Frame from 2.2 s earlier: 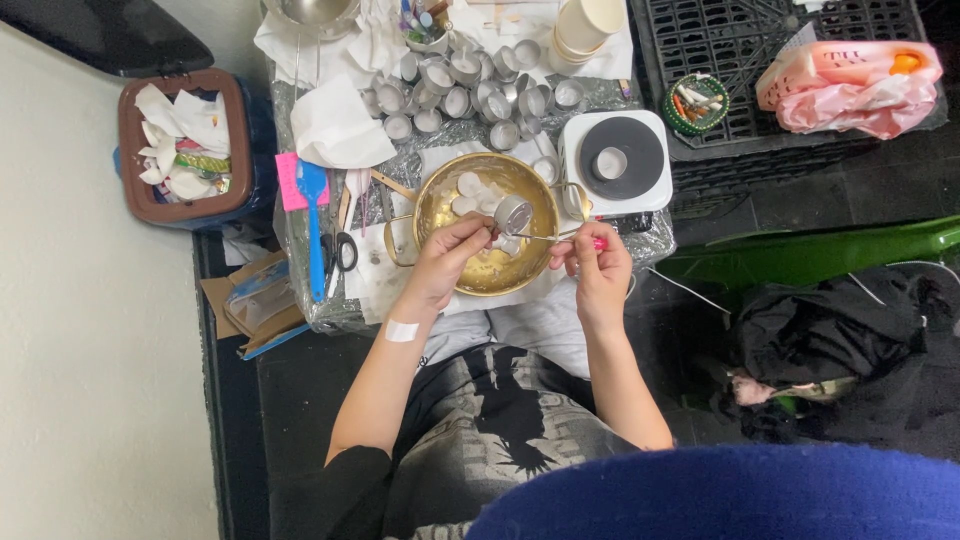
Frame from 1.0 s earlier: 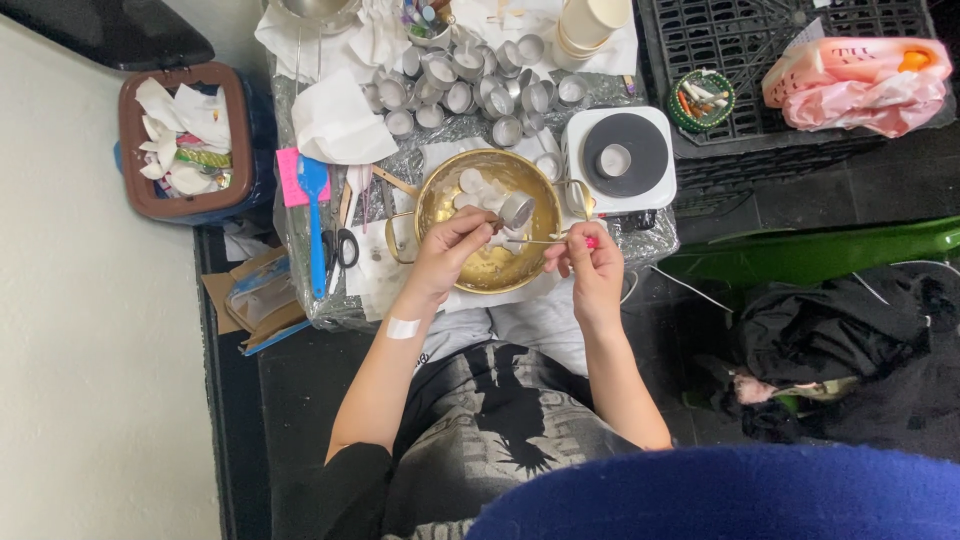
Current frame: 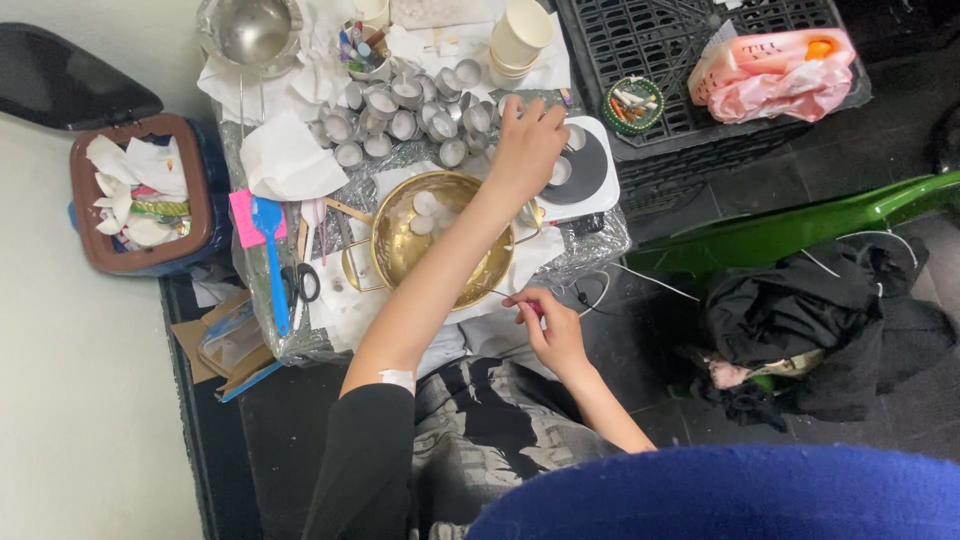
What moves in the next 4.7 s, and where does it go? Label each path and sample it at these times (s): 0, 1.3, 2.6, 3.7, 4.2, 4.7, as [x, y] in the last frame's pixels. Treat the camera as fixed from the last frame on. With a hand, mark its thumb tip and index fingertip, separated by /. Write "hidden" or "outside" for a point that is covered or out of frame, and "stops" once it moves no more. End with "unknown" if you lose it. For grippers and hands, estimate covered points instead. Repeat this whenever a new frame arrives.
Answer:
metal tweezers: hidden [407, 275] [406, 279] [415, 261] [436, 275] [435, 278]
pink-handled metal pick: [513, 300] [565, 257] [520, 245] [535, 255] [586, 158] [582, 174]
left hand: [548, 141]/[558, 142] [402, 285]/[401, 274] [406, 289]/[405, 276] [415, 278]/[407, 260] [440, 284]/[440, 270] [439, 284]/[437, 272]
right hand: [522, 304]/[519, 298] [577, 262]/[575, 257] [525, 251]/[525, 242] [541, 258]/[547, 250] [603, 152]/[598, 149] [592, 164]/[586, 167]

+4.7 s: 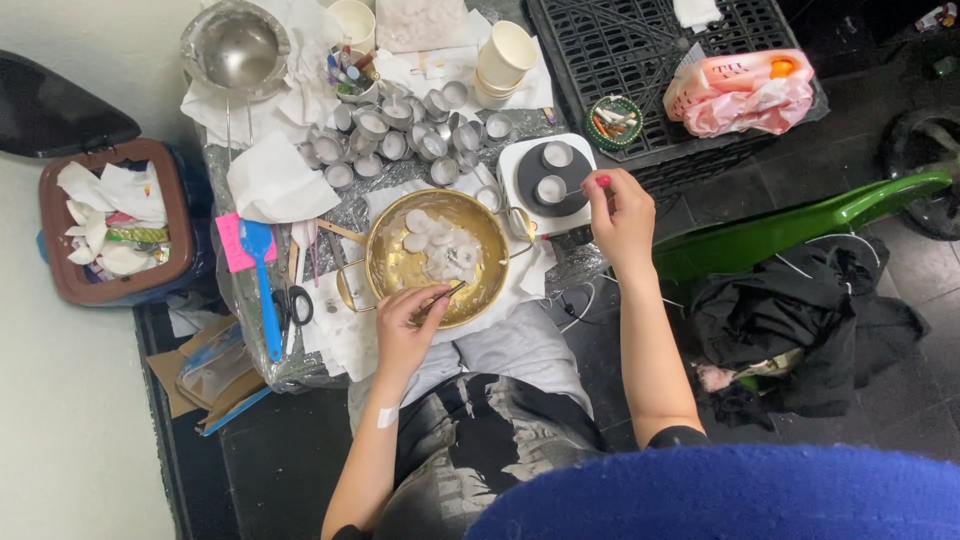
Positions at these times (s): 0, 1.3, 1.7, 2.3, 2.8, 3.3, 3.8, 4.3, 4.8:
metal tweezers: [444, 295] [452, 294] [455, 296] [452, 300] [455, 298] [486, 242] [512, 213] [536, 186] [531, 182]
pink-handled metal pick: [583, 189] [571, 162] [584, 158] [583, 166] [585, 166] [589, 165] stops
left hand: [449, 301]/[446, 289] [452, 302]/[450, 292] [454, 305]/[452, 293] [455, 305]/[453, 295] [456, 306]/[453, 296] [493, 248]/[491, 235] [519, 204]/[535, 187] [521, 200]/[536, 184] [510, 196]/[528, 180]
right hand: [593, 179]/[587, 182] [570, 153]/[571, 155] [590, 152]/[585, 153] [584, 157]/[583, 161] [582, 156]/[587, 161] [592, 154]/[591, 159] [597, 157]/[596, 159] [594, 159]/[593, 164] [595, 161]/[591, 168]

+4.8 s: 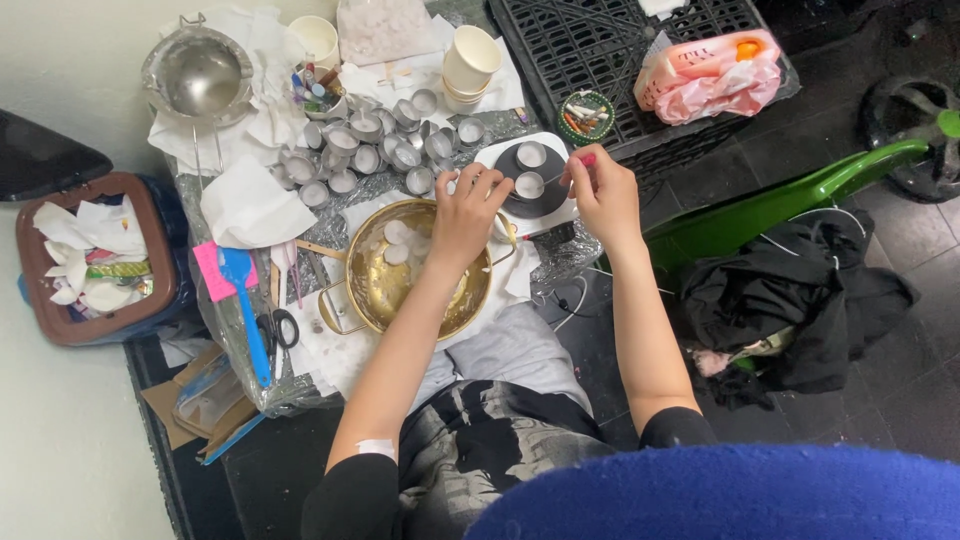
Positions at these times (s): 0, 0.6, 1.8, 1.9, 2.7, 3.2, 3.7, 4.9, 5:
pink-handled metal pick: [569, 171] [563, 167] [560, 174] [560, 174] [567, 144] [560, 144] [554, 146] [550, 152] [548, 152]
right hand: [572, 159]/[568, 166] [566, 155]/[564, 161] [562, 164]/[562, 168] [563, 164]/[562, 169] [578, 127]/[574, 133] [567, 128]/[565, 134] [561, 133]/[556, 140] [556, 140]/[554, 148] [554, 142]/[553, 148]

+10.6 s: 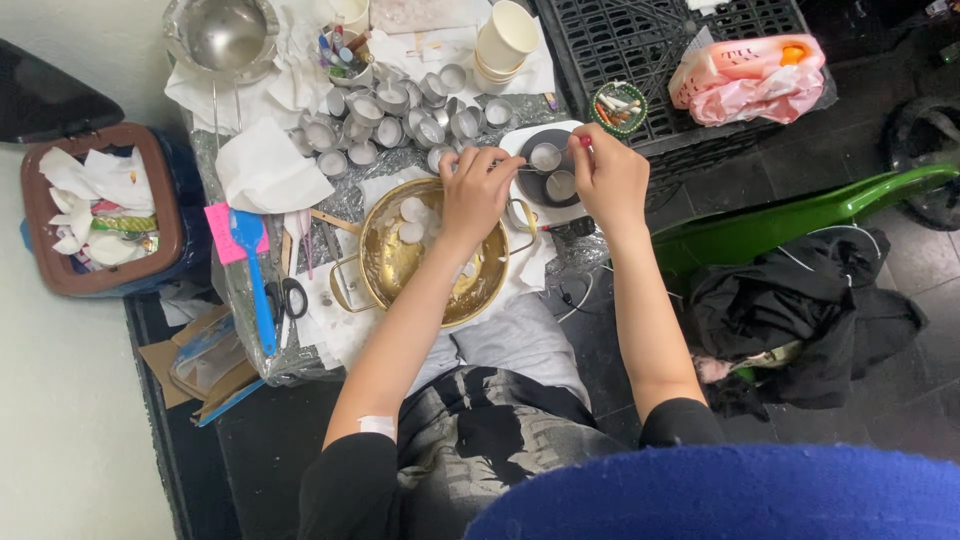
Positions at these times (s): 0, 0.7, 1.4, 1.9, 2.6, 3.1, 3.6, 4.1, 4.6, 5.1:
metal tweezers: [523, 166] [522, 166] [522, 167] [524, 166] [540, 184] stops
pink-handled metal pick: [570, 145] [570, 142] [569, 141] [603, 166] [590, 180] stops
left hand: [513, 173]/[521, 163] [513, 173]/[521, 163] [512, 174]/[521, 163] [513, 173]/[521, 163] [528, 192]/[538, 183] stops
right hand: [572, 138]/[573, 142] [574, 134]/[571, 138] [572, 130]/[568, 140] [620, 156]/[611, 161] [599, 173]/[595, 176] stops

